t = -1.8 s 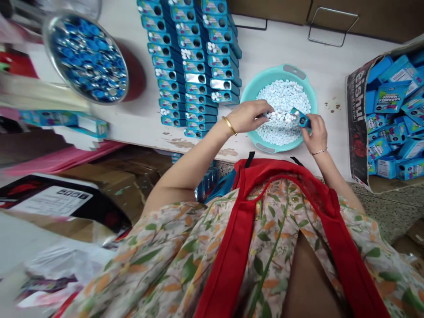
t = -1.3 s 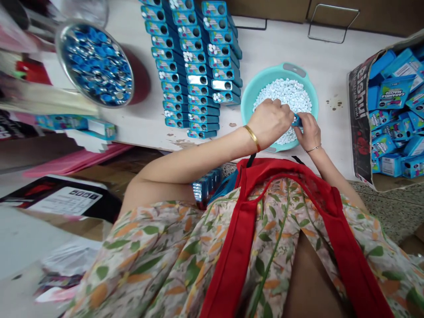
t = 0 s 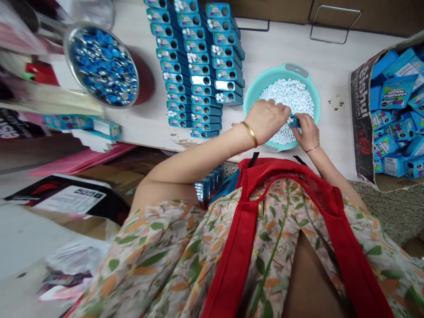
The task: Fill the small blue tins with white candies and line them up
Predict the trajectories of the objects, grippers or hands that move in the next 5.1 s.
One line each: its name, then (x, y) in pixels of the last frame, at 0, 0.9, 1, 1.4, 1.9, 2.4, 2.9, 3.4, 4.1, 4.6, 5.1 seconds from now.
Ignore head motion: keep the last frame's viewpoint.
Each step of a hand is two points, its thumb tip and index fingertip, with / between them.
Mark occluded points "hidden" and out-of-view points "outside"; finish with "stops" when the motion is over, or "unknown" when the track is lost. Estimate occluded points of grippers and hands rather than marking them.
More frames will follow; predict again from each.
narrow metal scoop: (284, 123) (284, 125) (282, 121) (289, 116) (286, 123) (223, 117) (234, 105) (270, 130) (290, 119) (288, 119) (288, 113)
small blue tin: (293, 121) (310, 111) (305, 114) (294, 122) (286, 130) (228, 119) (228, 103) stops
small blue tin: hidden hidden hidden hidden hidden hidden hidden (326, 119) (326, 121) (296, 119) (300, 122)
left hand: (279, 114)/(284, 117) (279, 127)/(283, 123) (271, 124)/(276, 119) (280, 118)/(282, 120) (273, 132)/(278, 121) (219, 125)/(217, 124) (228, 115)/(229, 105) (261, 131)/(265, 131) (283, 124)/(285, 119) (276, 123)/(279, 120) (271, 112)/(274, 113)
right hand: (291, 126)/(290, 116) (306, 121)/(312, 110) (303, 123)/(307, 112) (291, 126)/(291, 117) (280, 134)/(281, 127) (387, 83)/(404, 82) unknown

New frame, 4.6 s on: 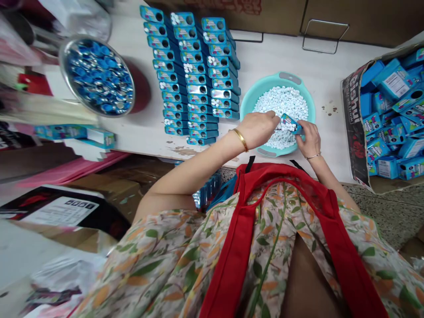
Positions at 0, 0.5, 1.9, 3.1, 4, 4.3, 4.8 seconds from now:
narrow metal scoop: (284, 125) (283, 119) (289, 126) (283, 123) (273, 126) (281, 130) (284, 126)
small blue tin: (291, 125) (295, 127) (294, 126) (297, 125) (305, 122) (313, 121) (291, 125)
left hand: (272, 129)/(275, 126) (267, 119)/(270, 120) (281, 124)/(281, 126) (269, 126)/(275, 123) (266, 128)/(270, 126) (278, 134)/(284, 129) (270, 125)/(275, 125)
right hand: (297, 134)/(295, 122) (297, 134)/(296, 123) (295, 133)/(294, 121) (300, 132)/(301, 121) (303, 132)/(309, 119) (310, 132)/(317, 118) (294, 134)/(294, 123)

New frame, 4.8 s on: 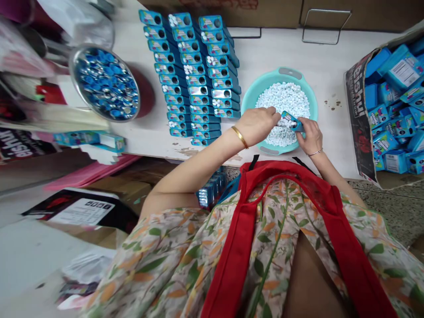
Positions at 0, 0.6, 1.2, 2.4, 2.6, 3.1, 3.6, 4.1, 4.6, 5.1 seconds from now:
narrow metal scoop: (285, 123) (268, 119) (282, 127) (236, 135) (228, 132) (255, 121) (287, 123) (286, 120) (289, 124) (288, 126)
small blue tin: (292, 122) (303, 120) (306, 120) (239, 141) (224, 139) (224, 121) stops
small blue tin: hidden hidden hidden hidden hidden hidden (326, 135) (306, 124) (295, 125) (318, 118)
left hand: (271, 123)/(276, 122) (262, 120)/(266, 119) (271, 131)/(276, 125) (232, 145)/(229, 140) (224, 140)/(223, 134) (247, 124)/(249, 120) (282, 127)/(288, 125) (273, 124)/(279, 118) (279, 123)/(281, 125) (271, 117)/(277, 116)
right hand: (296, 131)/(295, 119) (304, 130)/(306, 119) (307, 130)/(310, 117) (373, 136)/(378, 137) (369, 143)/(370, 145) unknown

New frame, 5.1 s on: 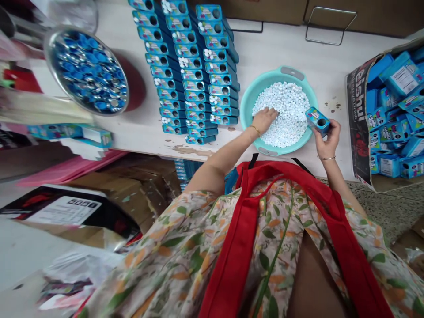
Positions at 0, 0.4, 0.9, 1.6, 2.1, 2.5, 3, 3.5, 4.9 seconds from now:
narrow metal scoop: (288, 127) (287, 128) (288, 125) (279, 105) (289, 131) (288, 124) (276, 110) (287, 128) (285, 126)
small blue tin: (318, 120) (321, 121) (296, 126) (306, 122) (316, 123) (297, 126) (299, 124) (316, 120) (318, 121)
left hand: (271, 116)/(276, 116) (278, 133)/(284, 128) (275, 125)/(281, 124) (269, 109)/(274, 109) (279, 136)/(284, 130) (273, 125)/(281, 122) (263, 116)/(268, 116) (284, 132)/(288, 128) (281, 130)/(286, 127)
right hand: (313, 131)/(324, 120) (316, 131)/(327, 121) (297, 133)/(299, 122) (307, 132)/(311, 120) (312, 131)/(320, 120) (298, 133)/(299, 122) (300, 132)/(303, 121) (312, 130)/(322, 119) (314, 131)/(322, 120)

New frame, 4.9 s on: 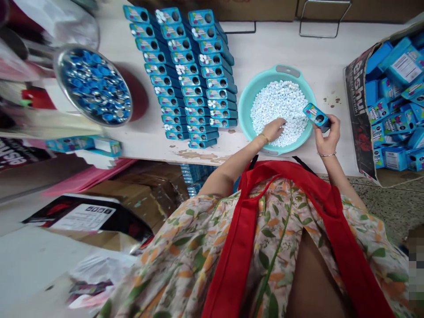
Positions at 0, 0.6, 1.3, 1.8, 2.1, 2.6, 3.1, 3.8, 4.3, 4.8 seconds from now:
narrow metal scoop: (285, 125) (287, 124) (290, 130) (230, 133) (227, 127) (274, 98) (280, 107) (292, 125) (269, 97) (278, 110)
small blue tin: (317, 117) (296, 125) (295, 135) (229, 140) (224, 134) (220, 131) stops
small blue tin: hidden hidden hidden hidden hidden (309, 155) (324, 135) (298, 126) (304, 123) (317, 121)
left hand: (281, 129)/(286, 125) (274, 125)/(279, 124) (277, 134)/(280, 128) (227, 145)/(224, 139) (222, 139)/(221, 132) (264, 108)/(269, 103) unknown
right hand: (314, 127)/(322, 116) (298, 131)/(299, 119) (304, 128)/(308, 116) unknown

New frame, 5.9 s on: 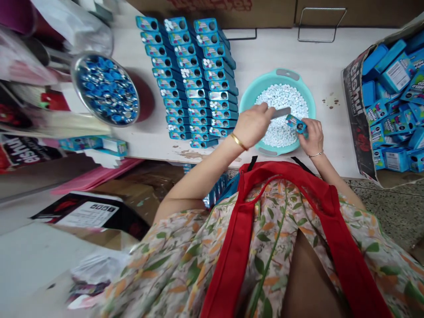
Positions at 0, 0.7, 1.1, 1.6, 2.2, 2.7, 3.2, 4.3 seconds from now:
narrow metal scoop: (281, 112) (286, 133) (288, 125) (290, 122) (287, 125) (285, 128) (285, 120) (285, 125)
small blue tin: (297, 125) (317, 119) (300, 122) (295, 124) (310, 117) (300, 121) (296, 125) (294, 122)
left hand: (268, 118)/(273, 115) (281, 137)/(286, 131) (273, 131)/(283, 126) (277, 128)/(282, 126) (280, 136)/(288, 132) (272, 134)/(280, 128) (272, 122)/(276, 122) (271, 130)/(279, 125)
right hand: (298, 131)/(298, 120) (312, 127)/(321, 116) (300, 129)/(302, 119) (297, 130)/(296, 121) (305, 126)/(314, 114) (300, 128)/(302, 117) (293, 130)/(294, 120) (294, 128)/(295, 117)

